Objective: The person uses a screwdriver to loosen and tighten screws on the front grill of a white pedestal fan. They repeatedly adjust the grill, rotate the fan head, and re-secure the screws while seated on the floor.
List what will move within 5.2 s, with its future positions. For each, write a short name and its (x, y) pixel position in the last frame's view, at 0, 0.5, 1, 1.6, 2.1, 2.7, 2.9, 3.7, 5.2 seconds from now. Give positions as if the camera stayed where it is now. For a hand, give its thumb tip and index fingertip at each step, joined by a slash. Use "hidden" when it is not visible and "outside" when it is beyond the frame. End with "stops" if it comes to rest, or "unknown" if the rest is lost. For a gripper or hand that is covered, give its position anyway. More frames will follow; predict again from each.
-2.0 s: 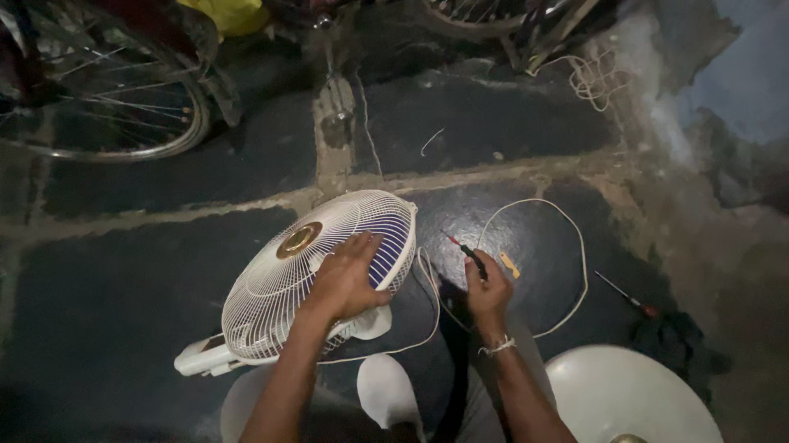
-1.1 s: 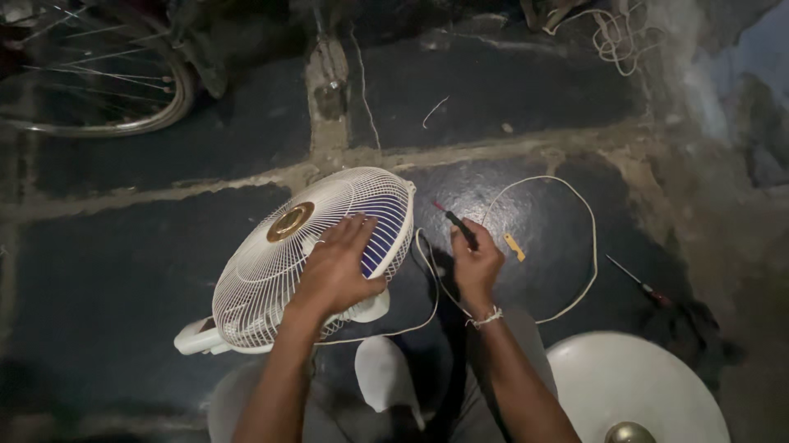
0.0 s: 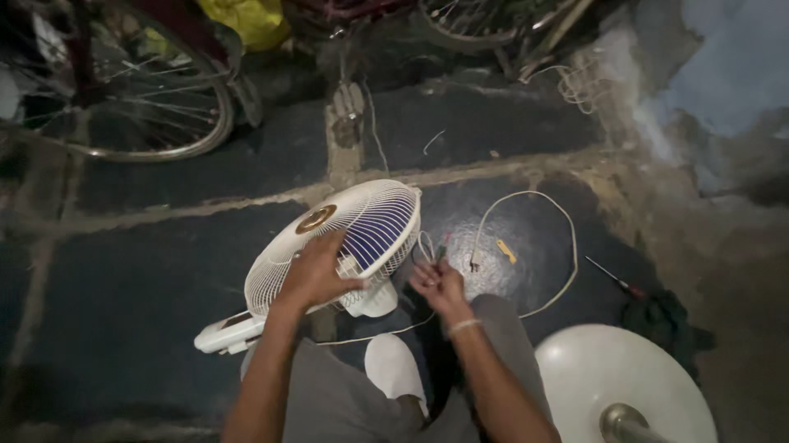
white fan head with wire grill: (328, 252) (333, 257) (336, 252) (387, 258) (442, 289) (445, 309) (453, 305) (444, 311) (424, 302)
dark-handled screwdriver with red collar: (443, 250) (435, 238) (427, 226) (507, 243) (567, 309) (586, 350) (659, 385) (652, 311) (595, 320)
left hand: (363, 289)/(341, 231) (359, 223)/(355, 213) (389, 270)/(380, 227) (394, 340)/(385, 247) (434, 367)/(472, 265) (454, 316)/(467, 253) (465, 316)/(480, 245) (470, 314)/(483, 256) (463, 332)/(475, 255)
right hand: (441, 253)/(428, 256) (412, 242)/(400, 233) (418, 240)/(400, 229) (479, 276)/(471, 276) (532, 333)/(523, 326) (579, 368)/(573, 356) (653, 383)/(669, 379) (659, 315)/(669, 303) (585, 323)/(612, 325)

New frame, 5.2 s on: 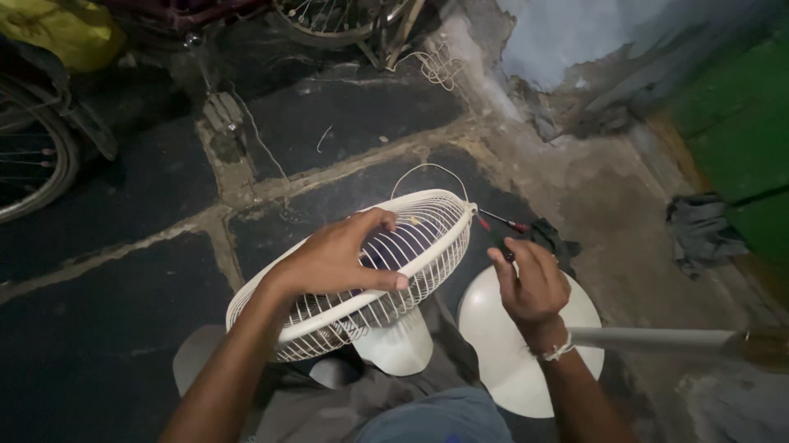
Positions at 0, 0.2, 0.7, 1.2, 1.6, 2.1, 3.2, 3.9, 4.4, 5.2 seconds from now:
dark-handled screwdriver with red collar: (498, 242) (501, 239) (507, 236) (501, 238) (492, 235) (498, 222) (483, 222) (465, 246) (499, 219) (495, 210)
left hand: (401, 288)/(388, 221) (397, 298)/(387, 224) (396, 300)/(387, 228) (392, 305)/(388, 233) (392, 306)/(387, 228) (392, 309)/(388, 231) (389, 303)/(391, 232) stops
right hand: (491, 248)/(511, 241) (494, 247)/(511, 234) (503, 241)/(523, 234) (492, 243)/(508, 230) (493, 244)/(498, 229) (497, 225)/(510, 211) (495, 239)/(493, 225) (464, 268)/(459, 238) (498, 227)/(514, 209) (481, 210)/(496, 199)

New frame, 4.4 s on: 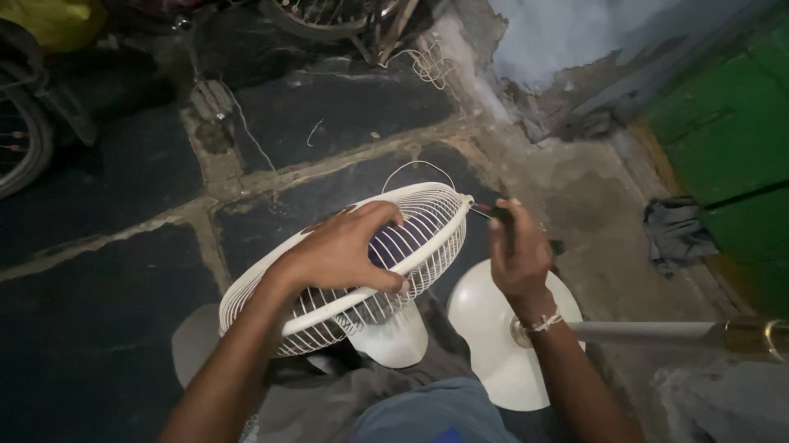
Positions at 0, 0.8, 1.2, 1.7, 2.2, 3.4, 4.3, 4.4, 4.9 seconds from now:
dark-handled screwdriver with red collar: (499, 213) (497, 203) (488, 198) (479, 205) (478, 205) (479, 209) (482, 202) (480, 201) (483, 208)
right hand: (497, 221)/(515, 203) (483, 203)/(499, 193) (482, 200)/(495, 193) (478, 213)/(489, 211) (478, 213)/(491, 210) (481, 227)/(487, 219) (491, 205)/(498, 207) stops

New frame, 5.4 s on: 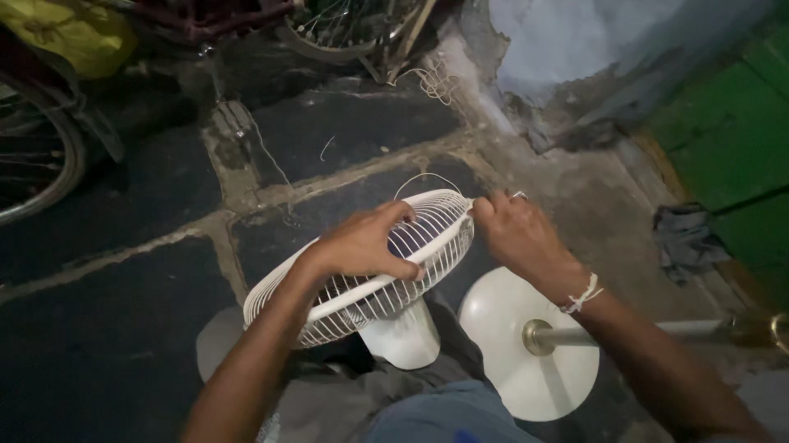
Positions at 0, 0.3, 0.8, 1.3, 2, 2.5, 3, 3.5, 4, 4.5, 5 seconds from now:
white fan head with wire grill: (362, 273) (363, 274) (361, 274) (357, 278) (358, 281) (357, 278) (362, 275) (383, 267) (391, 257) (388, 257) (383, 259)
dark-handled screwdriver with red collar: hidden hidden hidden hidden (486, 217) (483, 215) (501, 205) (538, 224) (523, 232) (517, 231) (527, 214)
right hand: (481, 220)/(486, 214) (490, 229)/(478, 215) (479, 224)/(485, 216) (493, 227)/(485, 216) (495, 213)/(494, 212) (501, 238)/(485, 225) (500, 213)/(506, 202) (541, 232)/(550, 230) (516, 236)/(536, 234) (505, 238)/(523, 225) (526, 216)/(527, 207)

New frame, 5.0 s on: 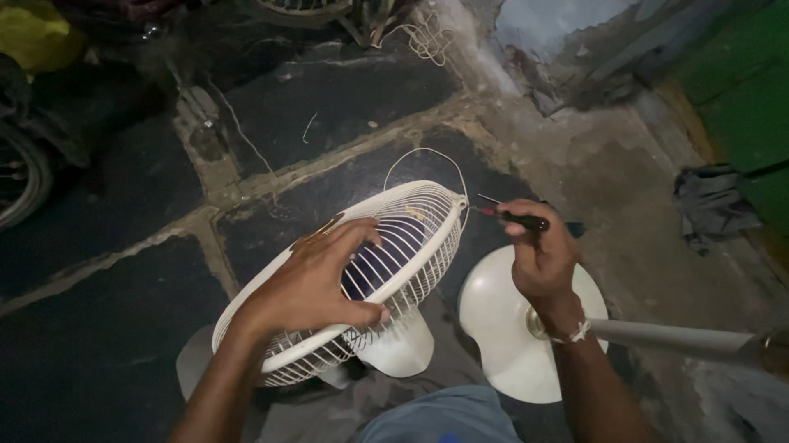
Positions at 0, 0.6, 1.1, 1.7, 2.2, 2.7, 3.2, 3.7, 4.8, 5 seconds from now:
dark-handled screwdriver with red collar: (514, 218) (505, 174) (517, 205) (495, 205) (523, 186) (501, 197) (527, 204) (482, 221) (543, 209) (522, 225)
right hand: (513, 221)/(514, 210) (504, 150)/(504, 161) (522, 208)/(521, 197) (505, 212)/(492, 198) (540, 163)/(530, 167) (500, 197)/(502, 191) (534, 184)/(528, 188) (476, 223)/(468, 211) (548, 207)/(547, 189) (520, 228)/(528, 215)

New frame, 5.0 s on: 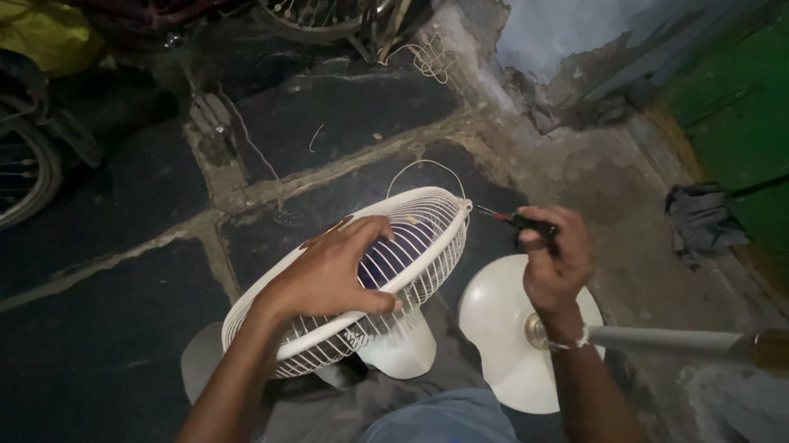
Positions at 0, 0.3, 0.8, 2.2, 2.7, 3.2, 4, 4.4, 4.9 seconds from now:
white fan head with wire grill: (351, 285) (350, 287) (344, 289) (323, 297) (343, 291) (370, 289) stops
dark-handled screwdriver with red collar: (524, 221) (512, 225) (488, 228) (458, 217) (499, 222) (450, 271) hidden hidden hidden
left hand: (387, 308)/(387, 235) (399, 296)/(385, 230) (385, 257)/(384, 237) (386, 269)/(385, 237) (389, 270)/(389, 235) (393, 267)/(383, 244) (398, 274)/(387, 248) (401, 272)/(389, 246) (394, 284)/(381, 259)
right hand: (521, 224)/(530, 212) (510, 230)/(510, 215) (494, 238)/(497, 222) (476, 241)/(467, 224) (518, 251)/(515, 234) (459, 270)/(456, 261) (444, 254)/(428, 245) (456, 245)/(432, 237) (461, 229)/(427, 217)

